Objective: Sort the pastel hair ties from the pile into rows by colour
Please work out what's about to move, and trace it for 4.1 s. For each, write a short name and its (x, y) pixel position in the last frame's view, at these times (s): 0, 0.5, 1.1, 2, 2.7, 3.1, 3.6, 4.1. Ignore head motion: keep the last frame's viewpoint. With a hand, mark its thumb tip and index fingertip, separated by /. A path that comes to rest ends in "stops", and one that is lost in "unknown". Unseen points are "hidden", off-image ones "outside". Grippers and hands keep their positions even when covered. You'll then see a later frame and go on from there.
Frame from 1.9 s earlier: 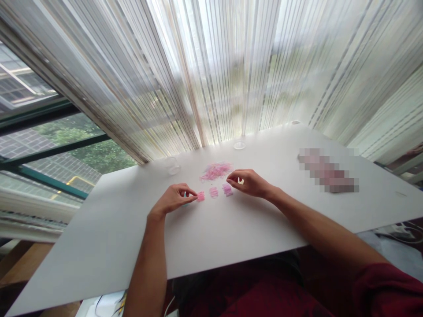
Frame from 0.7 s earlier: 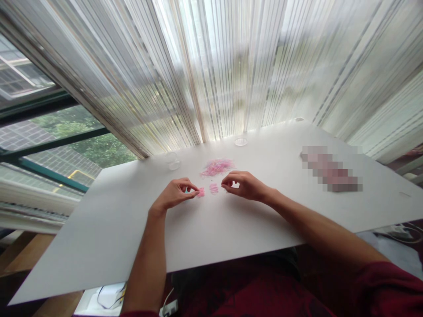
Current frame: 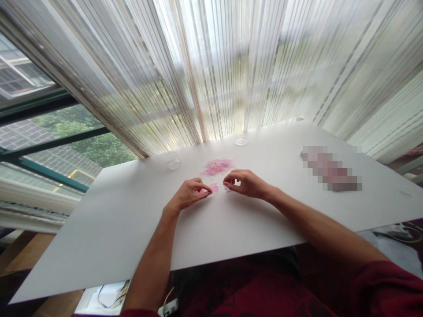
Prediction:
pink hair tie: (211, 192) (212, 192) (198, 195) (201, 196) hidden hidden hidden hidden
left hand: (211, 193)/(212, 192) (210, 193)/(212, 192) (196, 196)/(198, 196) (203, 196)/(199, 197) (206, 172)/(207, 169) (216, 168)/(217, 167) (213, 164)/(212, 165) (217, 164)/(217, 165)
right hand: (226, 185)/(225, 187) (227, 184)/(225, 187) (227, 184)/(226, 187) (230, 179)/(229, 182) (243, 161)/(240, 162) (241, 162)/(239, 163) (239, 162)/(236, 164) (235, 165)/(233, 165)

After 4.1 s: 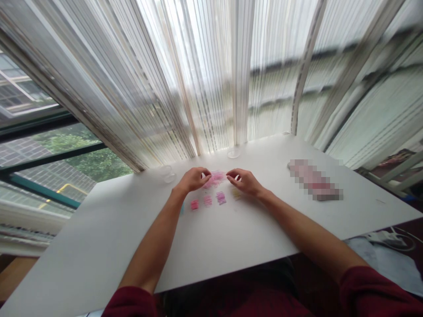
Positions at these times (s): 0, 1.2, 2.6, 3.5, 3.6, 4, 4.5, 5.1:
pale yellow hair tie: hidden (230, 176) (230, 178) (215, 192) (215, 194) (216, 193) (235, 188) (239, 197)
left hand: (211, 177)/(211, 178) (217, 179)/(216, 178) (216, 176)/(214, 177) (213, 196)/(212, 194) (213, 197)/(213, 194) (212, 196)/(213, 197) stops
right hand: (228, 178)/(226, 178) (231, 177)/(229, 179) (231, 178)/(229, 179) (218, 193)/(217, 194) (218, 194)/(217, 195) (219, 195)/(218, 197) (238, 189)/(236, 190) (244, 198)/(244, 198)

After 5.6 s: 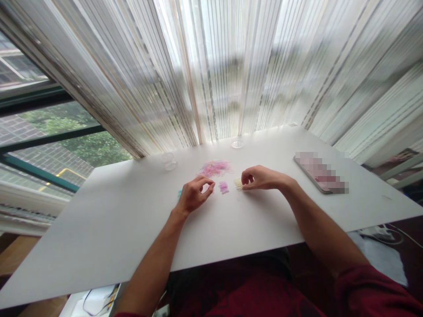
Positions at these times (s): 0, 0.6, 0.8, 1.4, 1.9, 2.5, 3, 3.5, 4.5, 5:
light pink hair tie: hidden hidden hidden hidden (202, 166) (217, 177) (189, 177) (193, 175) (219, 180) (218, 182)
left hand: (213, 186)/(214, 187) (202, 173)/(201, 168) (206, 175)/(205, 169) (204, 169)/(204, 167) (202, 167)/(201, 167) (218, 180)/(216, 178) (187, 179)/(189, 176) (192, 176)/(193, 177) (217, 184)/(217, 180) (216, 185)/(218, 183)
right hand: (245, 189)/(246, 188) (240, 173)/(243, 177) (240, 171)/(240, 174) (240, 170)/(239, 173) (240, 171)/(239, 173) (221, 182)/(220, 181) (229, 172)/(228, 173) (231, 171)/(228, 173) (224, 180)/(221, 181) (222, 184)/(220, 183)

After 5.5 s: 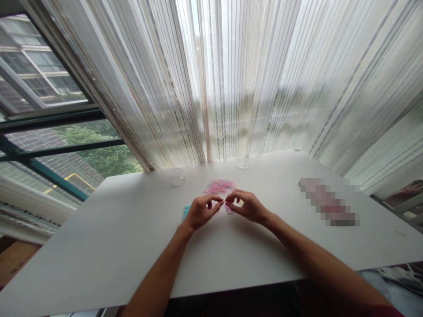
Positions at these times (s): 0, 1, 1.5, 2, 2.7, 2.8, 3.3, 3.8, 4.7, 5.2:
light pink hair tie: (224, 202) (224, 202) (224, 202) (224, 201) (209, 202) (211, 202) (212, 207) (214, 213) hidden hidden
left hand: (222, 204)/(222, 203) (221, 204)/(221, 204) (221, 204)/(221, 204) (221, 203)/(222, 202) (207, 203)/(207, 204) (208, 203)/(208, 203) (209, 208)/(209, 207) (212, 214)/(212, 213) (202, 192)/(204, 185) (203, 193)/(204, 194)
right hand: (228, 204)/(227, 204) (228, 205)/(227, 202) (228, 203)/(228, 204) (228, 205)/(227, 204) (233, 198)/(232, 201) (233, 199)/(231, 201) (234, 198)/(232, 201) (233, 198)/(232, 201) (245, 185)/(242, 185) (240, 191)/(239, 192)

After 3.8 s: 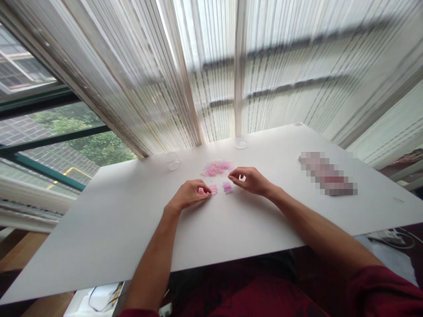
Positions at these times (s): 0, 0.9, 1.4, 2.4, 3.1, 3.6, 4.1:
light pink hair tie: hidden hidden (203, 174) (206, 178) (209, 178) (221, 182) (218, 180)
left hand: (210, 194)/(210, 194) (199, 175)/(202, 168) (201, 175)/(202, 176) (205, 180)/(205, 181) (207, 181)/(208, 181) (219, 186)/(220, 183) (215, 184)/(217, 183)
right hand: (231, 178)/(230, 181) (243, 164)/(240, 165) (238, 171)/(237, 172) (235, 171)/(233, 172) (234, 170)/(232, 171) (226, 181)/(224, 183) (235, 170)/(230, 170)

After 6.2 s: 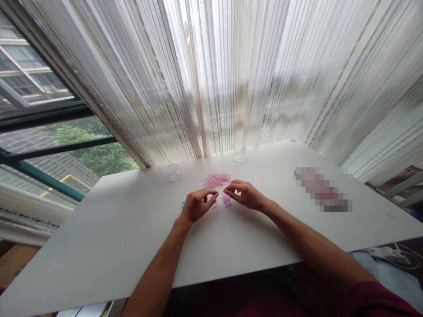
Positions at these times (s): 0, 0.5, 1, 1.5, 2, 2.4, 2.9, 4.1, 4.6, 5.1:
light pink hair tie: (219, 192) (221, 195) (219, 197) (211, 206) (213, 205) hidden hidden hidden hidden hidden
left hand: (217, 196)/(218, 195) (219, 198)/(220, 195) (217, 199)/(217, 199) (210, 204)/(210, 204) (211, 205)/(211, 205) (205, 193)/(205, 194) (197, 189)/(198, 186) (201, 185)/(202, 186) (202, 189)/(201, 191) (202, 184)/(200, 187)
right hand: (226, 193)/(224, 194) (226, 195)/(225, 197) (226, 198)/(224, 198) (228, 193)/(227, 194) (234, 186)/(231, 188) (239, 180)/(237, 182) stops

